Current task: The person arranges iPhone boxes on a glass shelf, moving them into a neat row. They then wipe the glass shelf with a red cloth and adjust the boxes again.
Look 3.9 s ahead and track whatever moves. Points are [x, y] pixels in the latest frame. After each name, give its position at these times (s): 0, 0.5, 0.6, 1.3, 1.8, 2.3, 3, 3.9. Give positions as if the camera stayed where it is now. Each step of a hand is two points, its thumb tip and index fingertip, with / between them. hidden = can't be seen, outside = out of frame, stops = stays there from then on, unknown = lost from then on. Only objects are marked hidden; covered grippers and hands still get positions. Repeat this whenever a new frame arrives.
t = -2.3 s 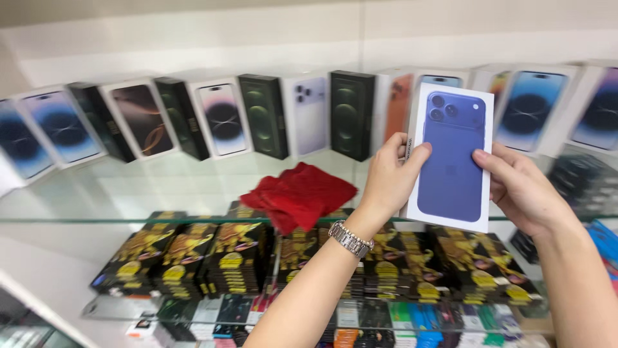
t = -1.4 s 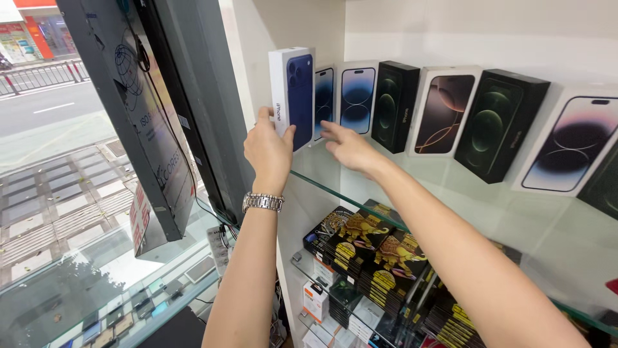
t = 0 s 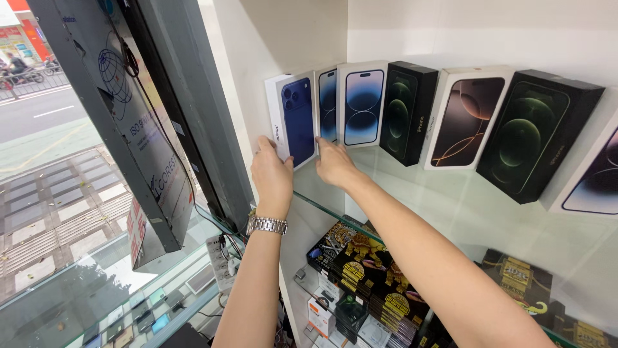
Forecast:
red cloth: outside outside outside outside outside outside outside [572, 261]
left hand: [290, 158]/[272, 145] [291, 162]/[283, 165] [292, 163]/[282, 166] [341, 138]/[333, 127] [347, 144]/[338, 134] [363, 142]/[352, 151] [612, 232]/[587, 230] [296, 148]/[269, 138]
right hand: [319, 161]/[318, 139] [319, 159]/[319, 139] [318, 158]/[320, 139] [357, 150]/[360, 137] [361, 157]/[363, 131] [368, 166]/[374, 159] outside [348, 189]/[349, 160]

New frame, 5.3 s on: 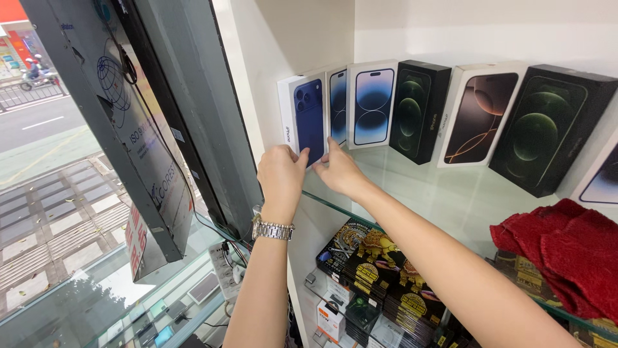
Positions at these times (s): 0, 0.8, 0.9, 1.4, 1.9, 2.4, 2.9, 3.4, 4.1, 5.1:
white iPhone box with dark blue phone: [304, 120] [286, 119] stops
red cloth: [565, 253] [378, 193] [383, 183] [377, 195] outside outside outside outside outside hidden
left hand: [308, 149]/[295, 163] [320, 160]/[324, 165] [308, 160]/[312, 164] [351, 150]/[349, 152] outside outside unknown
right hand: [313, 166]/[333, 135] [339, 202]/[346, 172] [336, 186]/[352, 164] [342, 204]/[349, 179] outside outside outside unknown

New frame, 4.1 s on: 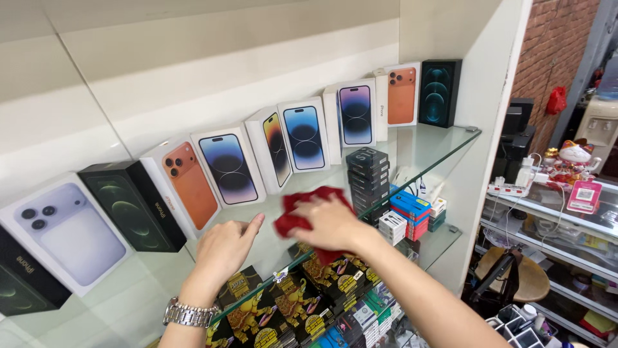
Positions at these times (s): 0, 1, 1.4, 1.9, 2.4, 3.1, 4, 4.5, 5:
red cloth: [315, 220] [391, 166] [381, 171] [287, 232] [249, 271] [296, 220] outside outside outside
small purple and white sticker: [280, 276] hidden hidden hidden [187, 305] [294, 261] hidden hidden outside
left hand: [262, 218]/[249, 239] [358, 206]/[321, 187] [325, 183]/[312, 172] [292, 259]/[284, 252] [208, 299]/[193, 302] [288, 258]/[294, 262] outside outside outside
right hand: [297, 236]/[300, 210] [378, 176]/[377, 160] [362, 181]/[364, 167] [274, 233]/[271, 221] [247, 278]/[239, 254] [280, 216]/[291, 220] outside/[77, 347] outside outside

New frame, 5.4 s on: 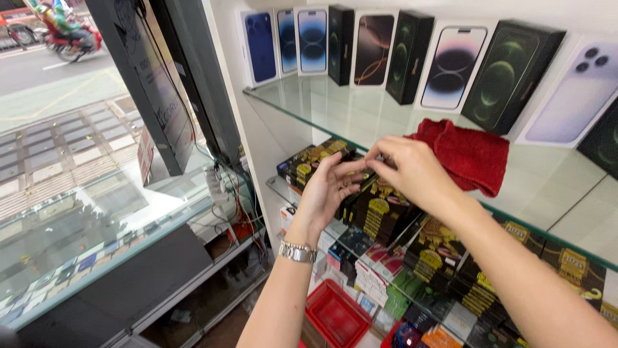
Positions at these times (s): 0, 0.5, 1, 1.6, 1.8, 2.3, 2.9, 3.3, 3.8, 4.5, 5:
white iPhone box with dark blue phone: [259, 46] [259, 46] [259, 46] [259, 46] [259, 46] [259, 46] [259, 46] [259, 46] [196, 12] [175, 11] [176, 14]
white iPhone box with blue screen: [286, 41] [286, 41] [286, 41] [286, 41] [286, 41] [286, 41] [251, 28] [248, 22] [254, 36] [234, 28] [228, 28]
white iPhone box with blue screen: [312, 40] [312, 40] [312, 40] [312, 40] [312, 40] [312, 40] [273, 35] [224, 11] stops
small purple and white sticker: [381, 159] [376, 158] [404, 196] hidden hidden hidden hidden hidden hidden hidden hidden
left hand: [336, 153]/[364, 161] [363, 156]/[365, 166] [371, 147]/[374, 142] [370, 138]/[371, 140] [357, 123]/[357, 120] [284, 68]/[275, 61] [286, 70]/[275, 58] [256, 56]/[253, 44] [236, 49]/[210, 21] [217, 53]/[197, 38] [219, 56]/[199, 41]
right hand: [371, 164]/[372, 157] [370, 163]/[365, 156] [398, 180]/[402, 195] [416, 235]/[395, 220] [366, 226]/[365, 221] [319, 47]/[331, 49] [283, 28]/[291, 9] [274, 12]/outside [270, 9]/[283, 13] [253, 28]/[277, 9] [246, 32]/[272, 13]

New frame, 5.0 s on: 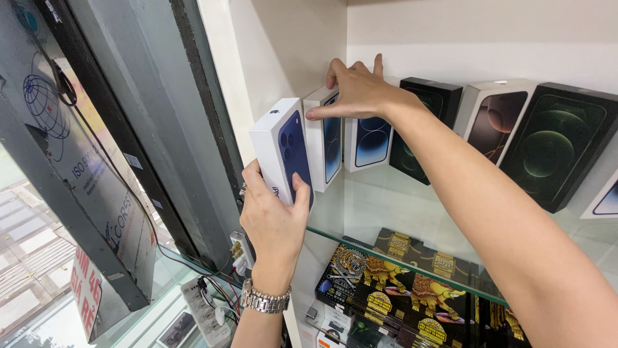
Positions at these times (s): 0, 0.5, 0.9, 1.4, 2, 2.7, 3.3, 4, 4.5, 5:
white iPhone box with dark blue phone: [284, 155] [300, 167] [349, 159] [368, 154] [363, 153] [358, 153] stops
white iPhone box with blue screen: [325, 138] [310, 128] stops
white iPhone box with bronze screen: [494, 121] [494, 121] [494, 121] [468, 137] [467, 134] [480, 126] stops
black iPhone box: [558, 145] [558, 145] [558, 145] [558, 145] [558, 145] [533, 143] [533, 143] [563, 132] stops
white iPhone box with purple screen: [605, 193] [605, 193] [605, 193] [605, 193] [605, 193] [605, 193] [605, 193] outside outside outside
left hand: [296, 177]/[259, 160] [312, 183]/[275, 165] [359, 175]/[329, 155] [379, 180]/[349, 155] [378, 186]/[347, 162] [376, 187]/[344, 166] [375, 184]/[344, 166] [378, 182]/[346, 166] [377, 182]/[345, 166] [386, 183]/[358, 168]
right hand: [310, 123]/[333, 87] [384, 106]/[368, 71] [465, 68]/[470, 54] [477, 103]/[461, 80] [467, 85]/[456, 80] [539, 107]/[560, 83] [532, 110]/[558, 106] outside/[610, 92] outside/[613, 97] outside

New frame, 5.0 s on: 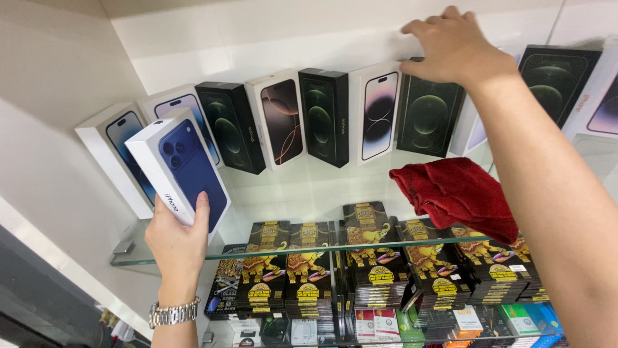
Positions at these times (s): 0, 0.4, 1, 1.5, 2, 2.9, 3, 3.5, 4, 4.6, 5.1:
white iPhone box with dark blue phone: [181, 169] [311, 157] [332, 156] [338, 156] [339, 154] [362, 144] [377, 137] [473, 129] [465, 130] [532, 118] [532, 131]
black iPhone box: [428, 111] [442, 111] [440, 111] [436, 109] stops
white iPhone box with silver phone: [471, 130] [471, 130] [471, 130] [478, 106] [477, 110] [523, 94] stops
black iPhone box: [555, 85] [555, 85] [555, 85] [555, 85] [555, 85] [555, 85] [555, 85] [554, 103] [548, 103] [559, 102] [559, 102]
white iPhone box with orange phone: [591, 92] [591, 92] [591, 92] [591, 92] [591, 92] [591, 92] [591, 92] [591, 92] [591, 92] [616, 96] [608, 103]
left hand: [204, 193]/[176, 188] [330, 185]/[309, 176] [352, 183]/[327, 173] [357, 183]/[331, 174] [361, 183]/[333, 178] [390, 175]/[356, 171] [406, 169]/[374, 162] [499, 157]/[461, 147] [491, 159]/[452, 147] [558, 148]/[516, 139] [555, 161]/[515, 155]
right hand: [406, 73]/[403, 35] [438, 81]/[446, 66] [430, 81]/[439, 68] [508, 76]/[479, 40] [498, 76]/[474, 63] [499, 65]/[487, 25] [537, 49]/[549, 10] [530, 70]/[536, 63] [524, 70]/[532, 69] [603, 82]/[607, 39] [591, 67]/[582, 51]

